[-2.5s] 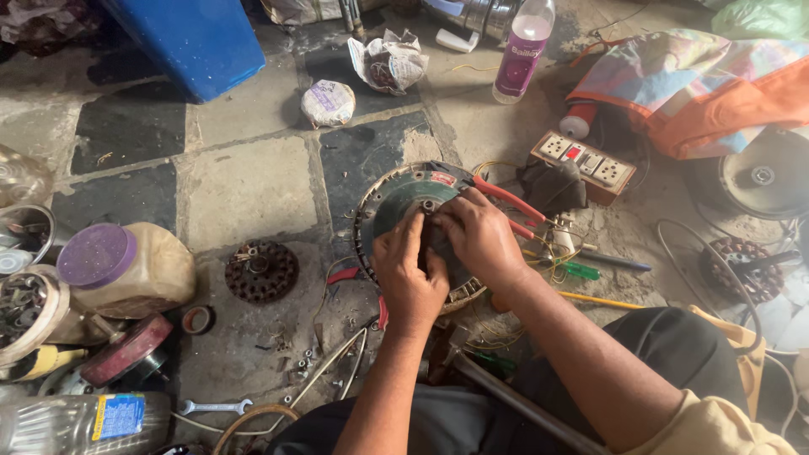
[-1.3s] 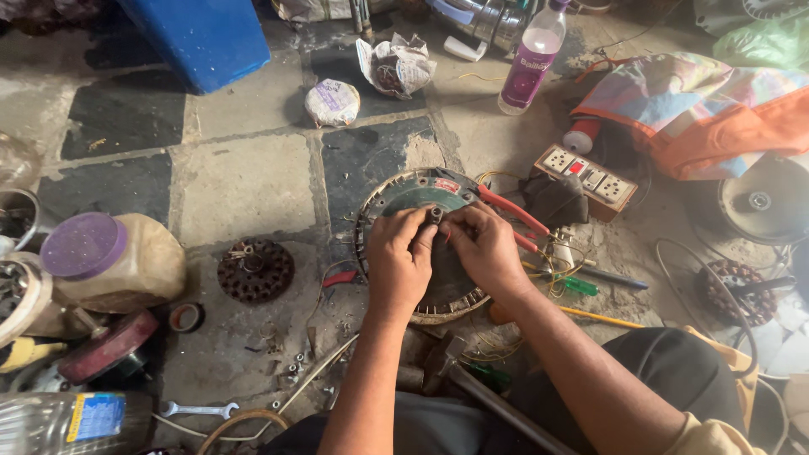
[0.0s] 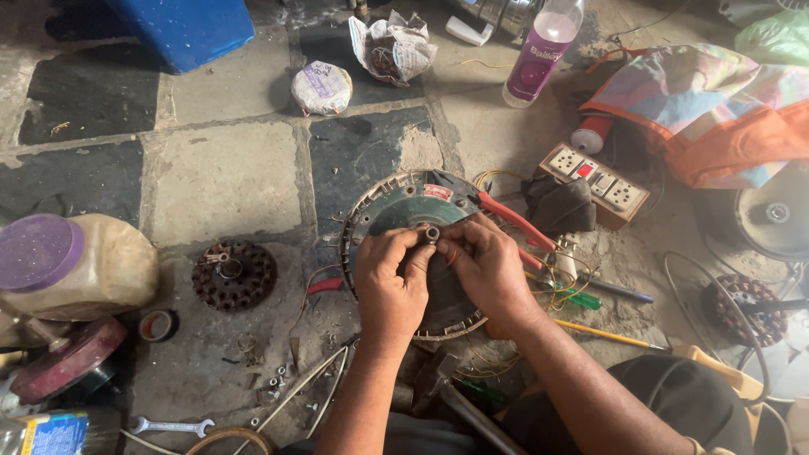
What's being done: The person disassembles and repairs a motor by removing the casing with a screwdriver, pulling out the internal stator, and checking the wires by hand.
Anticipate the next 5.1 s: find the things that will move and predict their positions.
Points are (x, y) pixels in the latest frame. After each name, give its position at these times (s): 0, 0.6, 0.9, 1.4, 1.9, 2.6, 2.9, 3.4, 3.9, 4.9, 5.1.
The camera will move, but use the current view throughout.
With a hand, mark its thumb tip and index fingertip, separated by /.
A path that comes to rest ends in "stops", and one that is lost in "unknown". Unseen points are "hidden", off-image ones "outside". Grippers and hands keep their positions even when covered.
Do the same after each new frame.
round green fan motor: (420, 253) (419, 255) (419, 251) (418, 246) (418, 247) (415, 246) (413, 242) (412, 241) (412, 245) (434, 254) (436, 260)
right hand: (441, 247)/(446, 239) (442, 248)/(441, 236) (442, 248)/(442, 235) (441, 243)/(447, 235) (444, 248)/(443, 238) (441, 251)/(442, 240) (440, 246)/(438, 235) (446, 250)/(442, 241) (442, 250)/(441, 238) (468, 228)/(480, 226) (646, 216)/(659, 220)

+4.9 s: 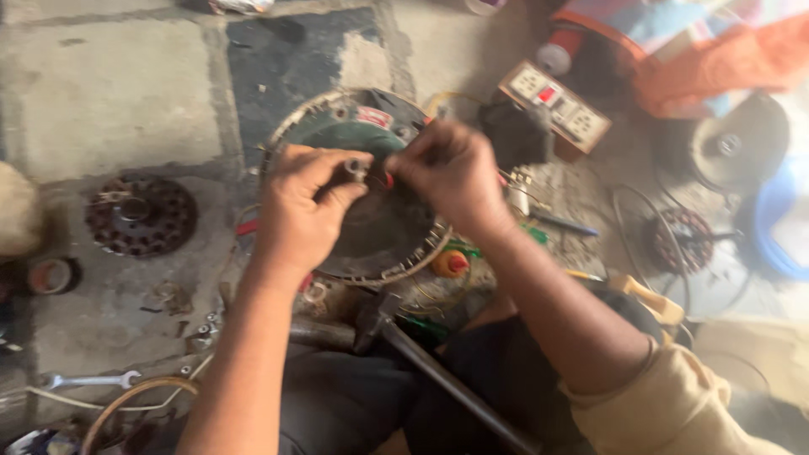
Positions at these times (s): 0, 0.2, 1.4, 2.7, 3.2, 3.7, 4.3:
round green fan motor: (360, 187) (363, 194) (360, 199) stops
green-handled screwdriver: (423, 325) (423, 325) (547, 173) (451, 179) (325, 288) (473, 213) (472, 142)
left hand: (363, 185)/(363, 156) (366, 186)/(362, 155) (388, 184)/(367, 163) stops
right hand: (403, 157)/(416, 156) (591, 149)/(602, 154) (558, 164)/(548, 152) (433, 177)/(441, 154) (350, 315)/(310, 282) (458, 208)/(469, 182) (467, 138)/(475, 116)

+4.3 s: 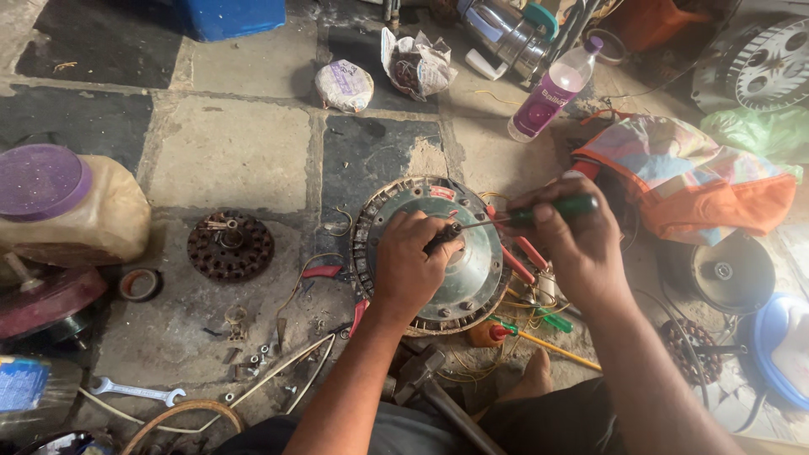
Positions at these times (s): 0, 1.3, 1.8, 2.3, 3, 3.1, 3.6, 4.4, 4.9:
round green fan motor: (430, 254) (428, 254) (424, 259) (427, 261) (427, 256) (426, 256) (427, 261) (427, 258) (461, 255)
green-handled screwdriver: (546, 212) (515, 239) (469, 216) (450, 216) (466, 206) (468, 207) (478, 227) (482, 212) (591, 267)
left hand: (459, 241)/(447, 227) (457, 241)/(445, 232) (458, 241)/(447, 230) (457, 246)/(441, 226) (463, 243)/(441, 228) (461, 243)/(444, 225) (460, 247)/(443, 231) (452, 248)/(448, 219) (458, 223)/(454, 218)
right hand: (540, 210)/(542, 198) (500, 245)/(491, 216) (473, 236)/(469, 223) (464, 243)/(469, 225) (470, 226)/(468, 213) (466, 228)/(463, 212) (466, 242)/(460, 228) (463, 227)/(467, 220) (601, 252)/(574, 248)

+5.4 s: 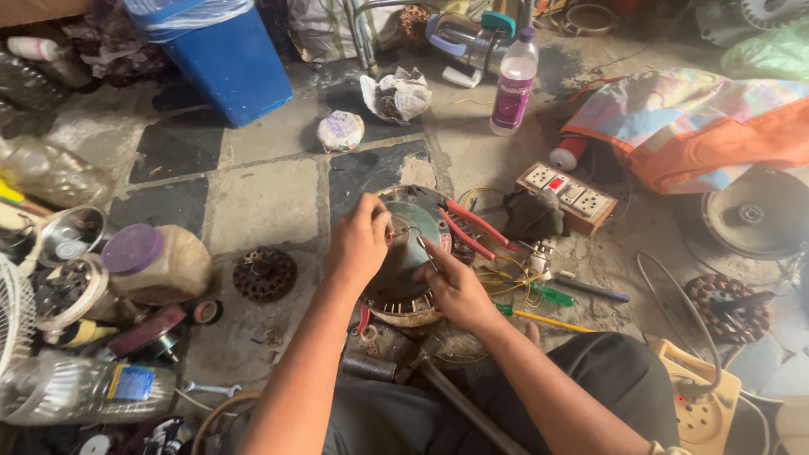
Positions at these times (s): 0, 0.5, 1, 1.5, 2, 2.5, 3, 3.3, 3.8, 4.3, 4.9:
green-handled screwdriver: (437, 267) (427, 262) (429, 263) (427, 262) (425, 262) (423, 262) (423, 260) (421, 261) (422, 260) (428, 256) (434, 240)
left hand: (387, 212)/(380, 211) (388, 212)/(379, 210) (386, 211)/(378, 210) (385, 210)/(377, 209) (385, 211)/(378, 210) (384, 211)/(376, 211) (381, 211)/(374, 213) (380, 211)/(373, 212) (379, 211)/(372, 212) (371, 203)/(365, 205) (367, 214)/(367, 193)
right hand: (428, 272)/(419, 247) (410, 255)/(398, 233) (412, 256)/(399, 236) (407, 256)/(395, 238) (409, 256)/(396, 238) (407, 254)/(394, 236) (408, 256)/(395, 237) (408, 257)/(394, 236) (408, 253)/(396, 238) (409, 252)/(401, 241) (408, 222)/(409, 221)

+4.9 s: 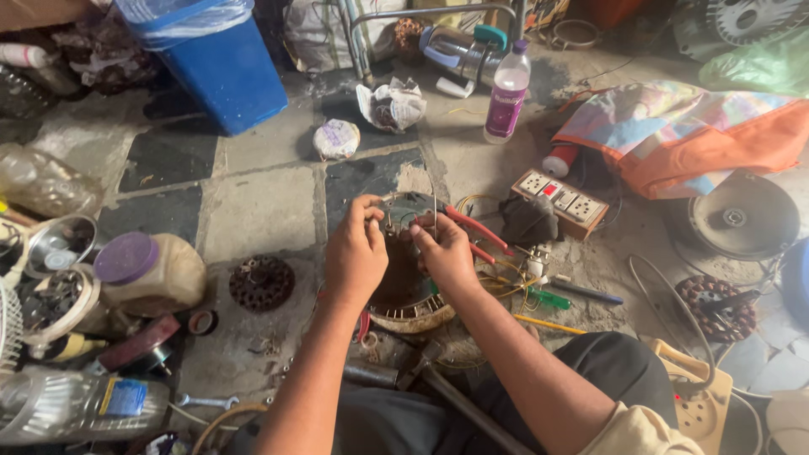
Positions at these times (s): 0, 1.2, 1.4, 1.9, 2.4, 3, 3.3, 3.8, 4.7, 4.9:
round green fan motor: (402, 259) (404, 262) (402, 259) (405, 260) (404, 257) (388, 264) (384, 267) stops
green-handled screwdriver: (436, 246) (473, 365) stops
left hand: (374, 220)/(374, 200) (398, 226)/(392, 223) (396, 222)/(393, 210) (389, 220)/(388, 212) (379, 221)/(386, 208) (352, 274)/(335, 253) (352, 276)/(334, 256) stops
right hand: (413, 228)/(412, 228) (425, 264)/(430, 242) (400, 227)/(404, 221) (408, 242)/(404, 243) (397, 242)/(404, 241) (405, 247)/(405, 236) (400, 248)/(399, 236) stops

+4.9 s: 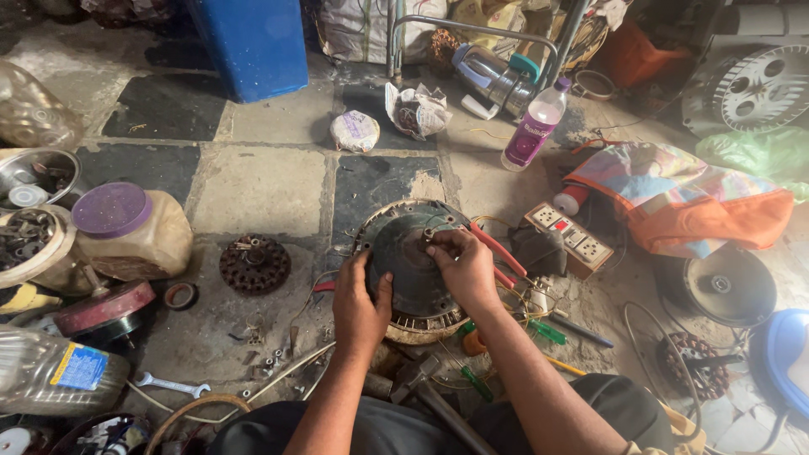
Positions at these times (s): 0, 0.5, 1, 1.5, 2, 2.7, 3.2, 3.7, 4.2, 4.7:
round green fan motor: (415, 269) (416, 268) (417, 267) (418, 265) (423, 263) (426, 264) (429, 261) (427, 248) (415, 238) (418, 240)
left hand: (387, 274)/(367, 249) (388, 274)/(368, 249) (389, 273)/(369, 248) (389, 272)/(371, 247) (395, 269)/(377, 242) (424, 205)/(424, 210) (432, 248)/(435, 222) (429, 237)/(431, 221) stops

